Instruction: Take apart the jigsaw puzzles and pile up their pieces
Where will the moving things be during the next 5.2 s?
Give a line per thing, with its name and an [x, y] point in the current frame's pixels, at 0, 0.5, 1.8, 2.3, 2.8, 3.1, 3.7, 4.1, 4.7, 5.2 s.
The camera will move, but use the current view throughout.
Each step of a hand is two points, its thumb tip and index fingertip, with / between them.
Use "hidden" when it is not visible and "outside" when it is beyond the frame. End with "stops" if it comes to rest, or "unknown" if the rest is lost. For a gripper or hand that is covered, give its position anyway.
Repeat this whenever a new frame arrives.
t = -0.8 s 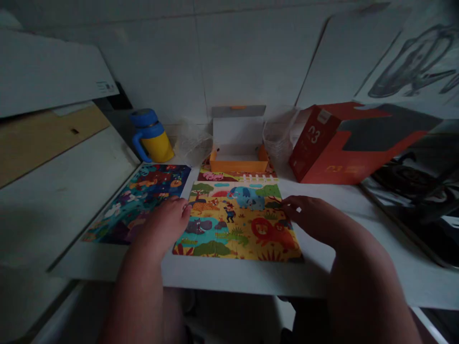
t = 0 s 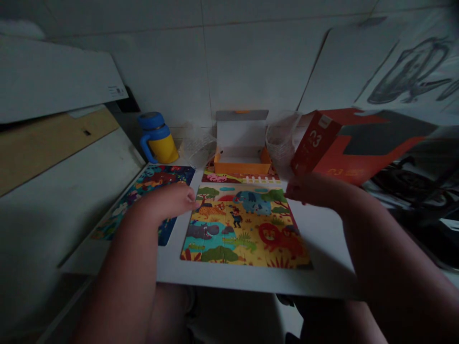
green-topped stack of puzzle pieces: hidden hidden [281, 190] [281, 190] [268, 190] [267, 191] [266, 191] [264, 192] [253, 189] [252, 197]
left hand: [200, 205]/[193, 208] [209, 202]/[206, 188] [216, 193]/[217, 186] [225, 194]/[228, 184] [226, 197]/[229, 182] [225, 199]/[222, 188] [227, 201]/[225, 185] [224, 194]/[226, 187] [236, 195]/[236, 187] [240, 203]/[232, 190]
right hand: [288, 197]/[292, 202] [278, 201]/[279, 190] [276, 199]/[274, 192] [275, 192]/[278, 192] [262, 198]/[263, 183] [260, 202]/[261, 183] [261, 201]/[264, 184] [265, 195]/[262, 190] [257, 193]/[255, 189] [250, 203]/[250, 189]

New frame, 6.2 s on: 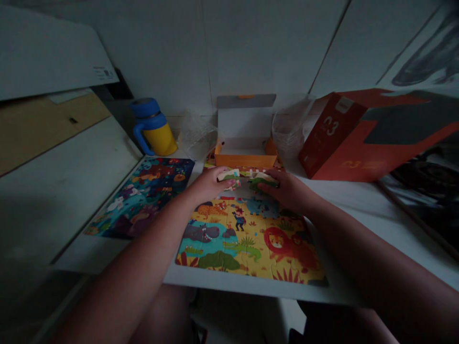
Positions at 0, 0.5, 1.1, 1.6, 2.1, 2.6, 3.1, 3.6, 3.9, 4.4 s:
green-topped stack of puzzle pieces: [262, 181] [255, 190] [255, 184] [258, 192] [291, 330] [272, 308] [290, 177] hidden hidden hidden
left hand: [236, 182]/[234, 178] [245, 184]/[247, 187] [249, 189]/[243, 182] [247, 188]/[245, 186] [221, 185]/[219, 187] [220, 184]/[218, 187] [219, 183]/[218, 185] [208, 189]/[202, 183] [204, 205]/[203, 190] [201, 209]/[200, 191]
right hand: [259, 186]/[258, 183] [251, 196]/[257, 185] [251, 194]/[259, 187] [251, 198]/[252, 191] outside outside/[268, 328] [282, 180]/[284, 171] unknown

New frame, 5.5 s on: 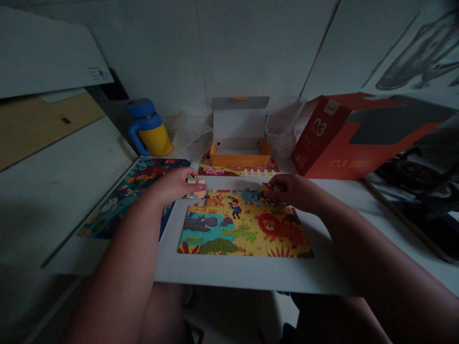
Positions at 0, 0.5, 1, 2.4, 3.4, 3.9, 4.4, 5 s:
multicoloured stack of puzzle pieces: [273, 189] [271, 196] [267, 195] [258, 193] [253, 196] [257, 196] [260, 196] [259, 185]
left hand: [209, 189]/[200, 184] [220, 204]/[215, 189] [219, 205]/[214, 188] [227, 183]/[225, 177] [239, 210]/[232, 193] [241, 207]/[238, 200] [240, 206]/[232, 202] [236, 186]/[234, 182]
right hand: [263, 194]/[270, 194] [263, 205]/[265, 193] [263, 203]/[264, 190] [253, 200]/[257, 198] [248, 208]/[252, 189] [252, 204]/[257, 201] [255, 205]/[262, 201] [254, 190]/[254, 185]

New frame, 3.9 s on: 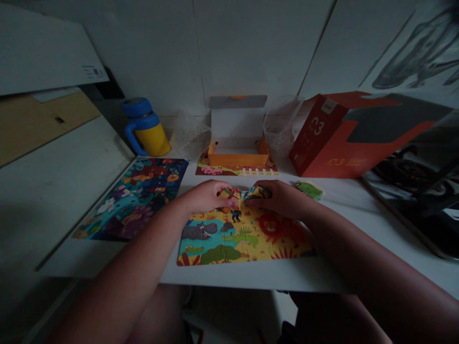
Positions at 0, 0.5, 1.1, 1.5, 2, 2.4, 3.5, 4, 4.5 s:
yellow safari animal jigsaw puzzle: [242, 235] [242, 235] [242, 235] [242, 235] [242, 235] [242, 235] [242, 235] [242, 235] [246, 223]
multicoloured stack of puzzle pieces: [255, 195] [258, 195] [257, 185] [250, 185] [246, 185] [248, 186] [278, 181] stops
left hand: [239, 206]/[236, 200] [238, 206]/[230, 201] [234, 186]/[232, 181] [241, 174]/[242, 184] [249, 192]/[248, 181] [250, 194]/[251, 179] [234, 185]/[234, 177] [208, 172]/[207, 174] [204, 210]/[202, 197]
right hand: [250, 203]/[255, 201] [253, 204]/[260, 201] [252, 190]/[252, 184] [241, 195]/[252, 182] [246, 194]/[250, 187] [247, 194]/[250, 185] [278, 178]/[281, 176] [257, 230]/[247, 204] [249, 250]/[238, 207]

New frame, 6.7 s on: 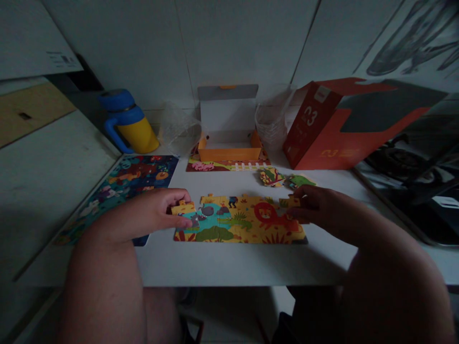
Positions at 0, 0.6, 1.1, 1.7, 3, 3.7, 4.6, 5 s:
yellow and turquoise bunch of puzzle pieces: [184, 211] [188, 223] [186, 222] [212, 233] [207, 203] [207, 203] [207, 204] [204, 201]
yellow and red bunch of puzzle pieces: [290, 205] [291, 222] [290, 224] [293, 224] [267, 219] [277, 210] [265, 216] [285, 195]
left hand: [193, 222]/[189, 214] [188, 241]/[191, 218] [190, 238]/[188, 217] [217, 247]/[230, 219] [215, 210]/[209, 202] [217, 209]/[209, 203] [216, 211]/[208, 203] [212, 206]/[207, 202]
right hand: [289, 210]/[294, 209] [289, 236]/[297, 221] [289, 237]/[293, 220] [292, 242]/[293, 223] [261, 228]/[262, 223] [274, 215]/[281, 216] [263, 225]/[266, 222] [280, 198]/[283, 196]

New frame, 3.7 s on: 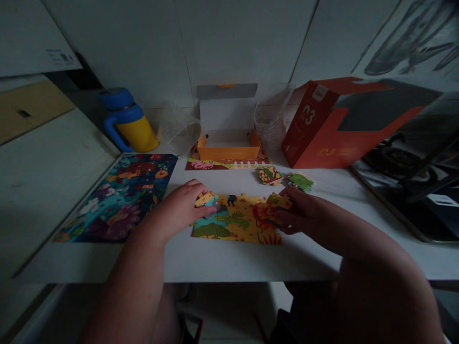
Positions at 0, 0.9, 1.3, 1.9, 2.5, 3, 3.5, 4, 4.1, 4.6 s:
yellow and turquoise bunch of puzzle pieces: [206, 201] [205, 202] [202, 199] [214, 201] [227, 205] [211, 198] [203, 203] [205, 208] stops
yellow and red bunch of puzzle pieces: [275, 207] [263, 213] [282, 193] [262, 211] [255, 212] [263, 205] [266, 209] [266, 214] [266, 214] [268, 208]
left hand: [216, 207]/[207, 201] [214, 208]/[207, 201] [211, 204]/[206, 200] [220, 207]/[224, 197] [215, 214]/[239, 197] [206, 201]/[221, 192] [210, 211]/[206, 195] [210, 221]/[203, 201] [210, 222]/[203, 201] [211, 210]/[210, 199]
right hand: [272, 212]/[278, 213] [261, 223]/[264, 219] [278, 196]/[281, 194] [263, 213]/[258, 207] [254, 217]/[245, 214] [263, 206]/[259, 203] [262, 213]/[264, 199] [261, 225]/[268, 205] [262, 224]/[268, 203] [263, 208]/[266, 203]

